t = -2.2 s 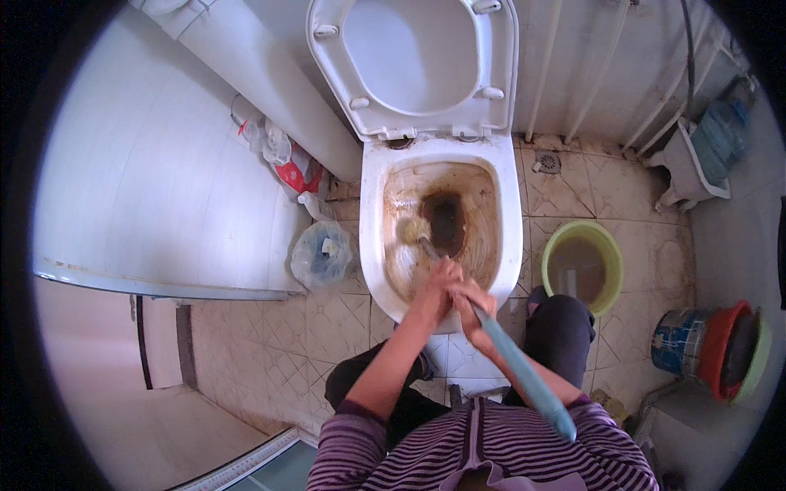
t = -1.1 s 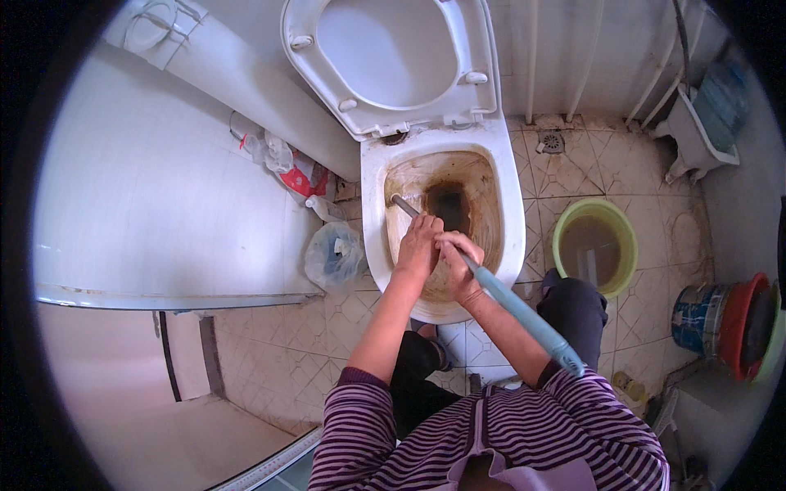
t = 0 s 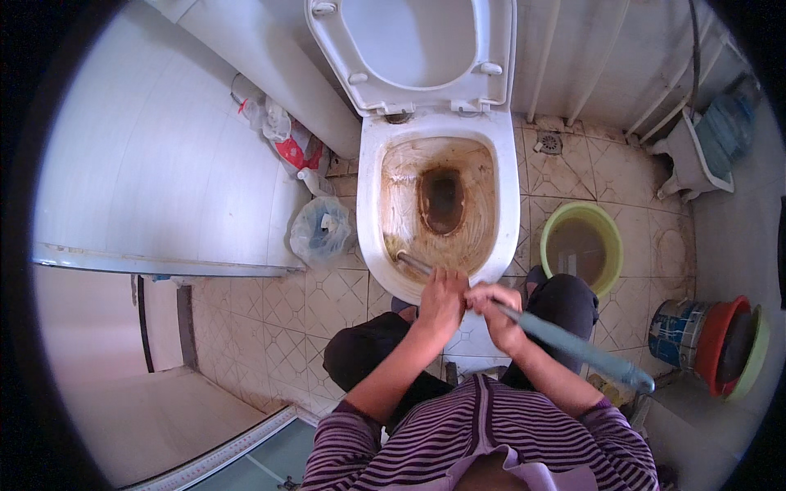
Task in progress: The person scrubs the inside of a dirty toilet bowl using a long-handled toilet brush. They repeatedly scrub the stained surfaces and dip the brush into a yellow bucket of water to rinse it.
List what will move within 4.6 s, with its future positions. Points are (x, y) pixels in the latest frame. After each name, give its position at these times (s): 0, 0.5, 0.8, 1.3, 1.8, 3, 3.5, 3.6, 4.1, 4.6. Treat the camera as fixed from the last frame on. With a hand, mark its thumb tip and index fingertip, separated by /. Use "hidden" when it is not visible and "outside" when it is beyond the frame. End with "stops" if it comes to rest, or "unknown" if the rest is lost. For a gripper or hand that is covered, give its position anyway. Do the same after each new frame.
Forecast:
toilet brush with long light-blue handle: (511, 313) (509, 319) (507, 292) (505, 310) (498, 322) (518, 294) (521, 315) (510, 278) (515, 275) (529, 294)
left hand: (462, 283)/(458, 271) (458, 286)/(457, 273) (457, 266)/(455, 253) (454, 278)/(454, 266) (452, 286)/(451, 275) (468, 280)/(465, 271) (478, 292)/(475, 284) (473, 256)/(468, 251) (480, 258)/(476, 251) (485, 276)/(483, 273)
right hand: (473, 291)/(466, 291) (473, 292)/(464, 293) (474, 268)/(466, 268) (474, 285)/(467, 285) (466, 289)/(456, 289) (473, 282)/(465, 281) (471, 305)/(464, 302) (466, 267)/(460, 265) (471, 266)/(464, 265) (472, 287)/(466, 284)

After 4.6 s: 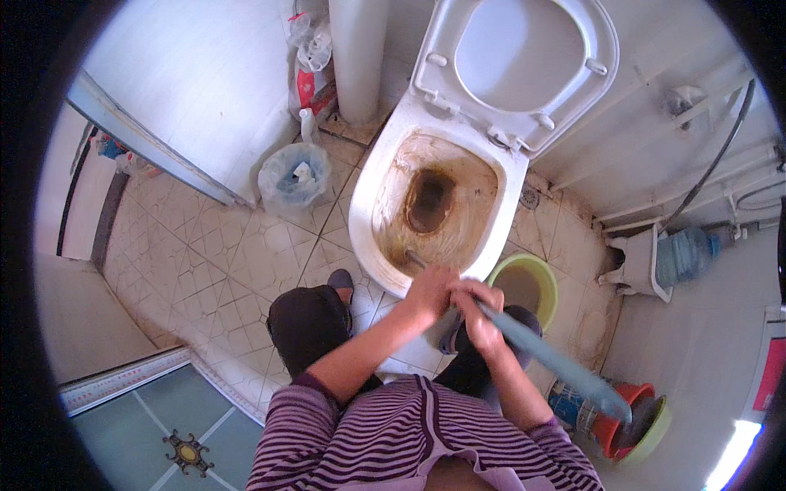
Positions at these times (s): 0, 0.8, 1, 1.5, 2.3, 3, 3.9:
toilet brush with long light-blue handle: (496, 315) (480, 325) (484, 325) (515, 267) (427, 151) (452, 147) (447, 187)
left hand: (455, 286)/(452, 283) (435, 288)/(434, 279) (437, 282)/(435, 278) (446, 256)/(439, 259) (423, 207)/(417, 202) (422, 192)/(417, 185) (450, 225)/(444, 208)
right hand: (455, 291)/(449, 287) (450, 292)/(444, 292) (460, 289)/(450, 289) (474, 245)/(463, 244) (409, 155)/(399, 151) (442, 140)/(438, 132) (442, 188)/(431, 184)

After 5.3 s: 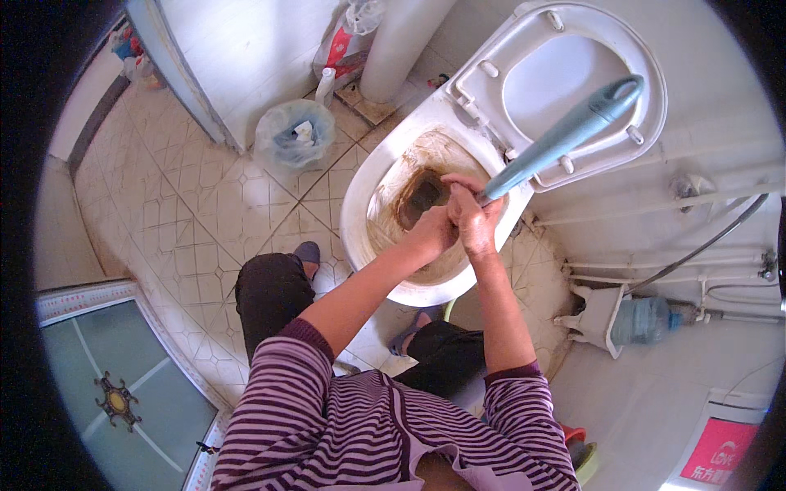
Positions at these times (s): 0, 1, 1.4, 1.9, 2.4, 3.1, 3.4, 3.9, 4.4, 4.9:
toilet brush with long light-blue handle: (488, 194) (486, 164) (463, 154) (436, 158) (429, 172) (371, 169) (430, 176) (365, 163) (329, 223) (332, 236)
left hand: (460, 224)/(458, 223) (440, 214)/(437, 210) (438, 218)/(433, 222) (435, 217)/(436, 202) (436, 222)/(436, 208) (402, 215)/(399, 202) (429, 224)/(429, 214) (381, 217)/(402, 188) (325, 229)/(322, 214) (333, 239)/(338, 223)
right hand: (455, 188)/(447, 182) (446, 158)/(434, 152) (432, 155)/(421, 151) (410, 162)/(402, 162) (407, 175)/(398, 173) (359, 170)/(352, 167) (411, 180)/(410, 182) (378, 190)/(377, 180) (367, 242)/(368, 238) (371, 249)/(375, 236)

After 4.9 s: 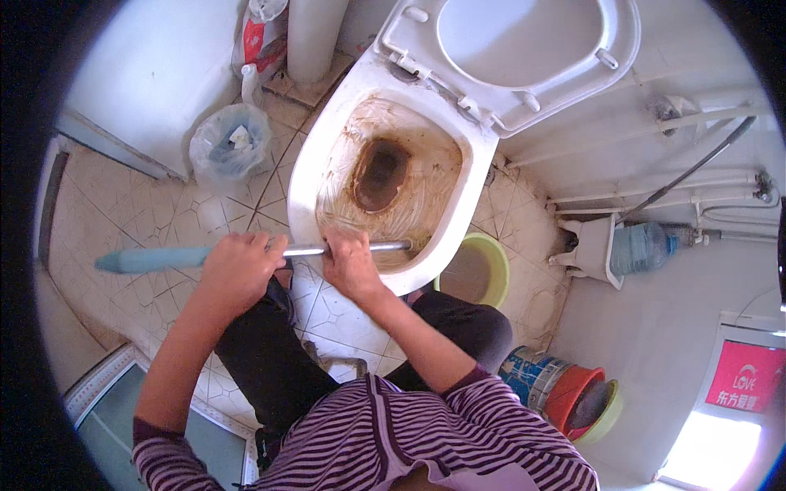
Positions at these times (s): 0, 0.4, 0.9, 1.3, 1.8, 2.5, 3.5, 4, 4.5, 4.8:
toilet brush with long light-blue handle: (280, 252) (281, 205) (299, 215) (315, 222) (330, 231) (303, 266) (312, 210) (318, 226) (322, 227) (322, 247)
left hand: (278, 259)/(278, 239) (287, 226)/(297, 202) (313, 226)/(318, 202) (336, 224)/(339, 201) (359, 226)/(359, 203) (334, 258)/(335, 236) (332, 214)/(337, 195) (335, 232)/(338, 210) (346, 228)/(347, 207) (337, 247)/(339, 227)
right hand: (327, 249)/(327, 234) (325, 235)/(328, 213) (358, 214)/(347, 200) (370, 192)/(358, 191) (368, 193)/(368, 187) (351, 215)/(345, 218) (358, 175)/(347, 182) (355, 188)/(350, 194) (368, 184)/(359, 189) (353, 205)/(350, 208)

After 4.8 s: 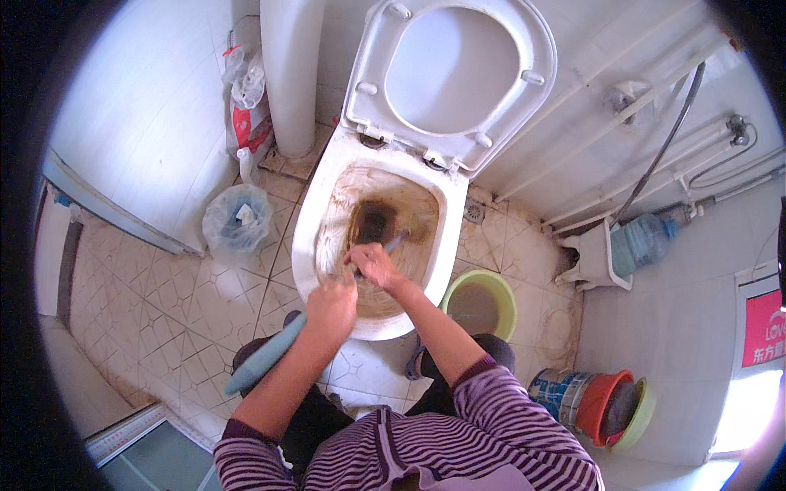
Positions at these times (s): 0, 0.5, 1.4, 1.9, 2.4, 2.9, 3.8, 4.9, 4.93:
toilet brush with long light-blue handle: (332, 301) (327, 309) (319, 308) (316, 323) (320, 314) (321, 287) (473, 290) (468, 280) (466, 281)
left hand: (343, 299)/(343, 282) (339, 313)/(336, 299) (334, 307)/(337, 284) (336, 313)/(338, 294) (345, 309)/(352, 281) (345, 288)/(350, 269) (411, 320)/(408, 328) (451, 249)/(453, 255) (453, 253)/(454, 259)
right hand: (354, 263)/(353, 265) (352, 270)/(346, 277) (348, 273)/(346, 277) (351, 275)/(345, 281) (368, 262)/(358, 266) (363, 248)/(354, 252) (443, 256)/(443, 255) (460, 290)/(455, 258) (460, 293)/(454, 261)

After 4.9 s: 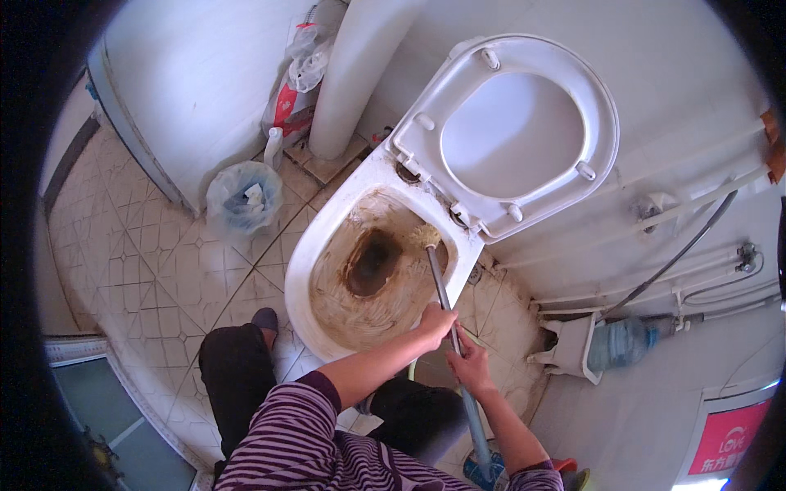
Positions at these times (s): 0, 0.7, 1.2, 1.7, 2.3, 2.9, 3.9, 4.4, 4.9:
toilet brush with long light-blue handle: (456, 341) (440, 336) (457, 355) (474, 365) (448, 365) (456, 352) (441, 358) (440, 345) (408, 338)
left hand: (450, 310)/(449, 315) (439, 287)/(437, 292) (456, 307)/(453, 311) (471, 312)/(468, 322) (456, 310)/(450, 322) (454, 300)/(451, 314) (447, 305)/(441, 316) (438, 287)/(436, 299) (415, 270)/(413, 284)
right hand: (447, 351)/(452, 320) (432, 331)/(440, 303) (447, 348)/(448, 324) (469, 341)/(466, 335) (451, 337)/(447, 338) (453, 326)/(450, 324) (442, 331)/(437, 335) (437, 317)/(432, 325) (406, 311)/(408, 290)

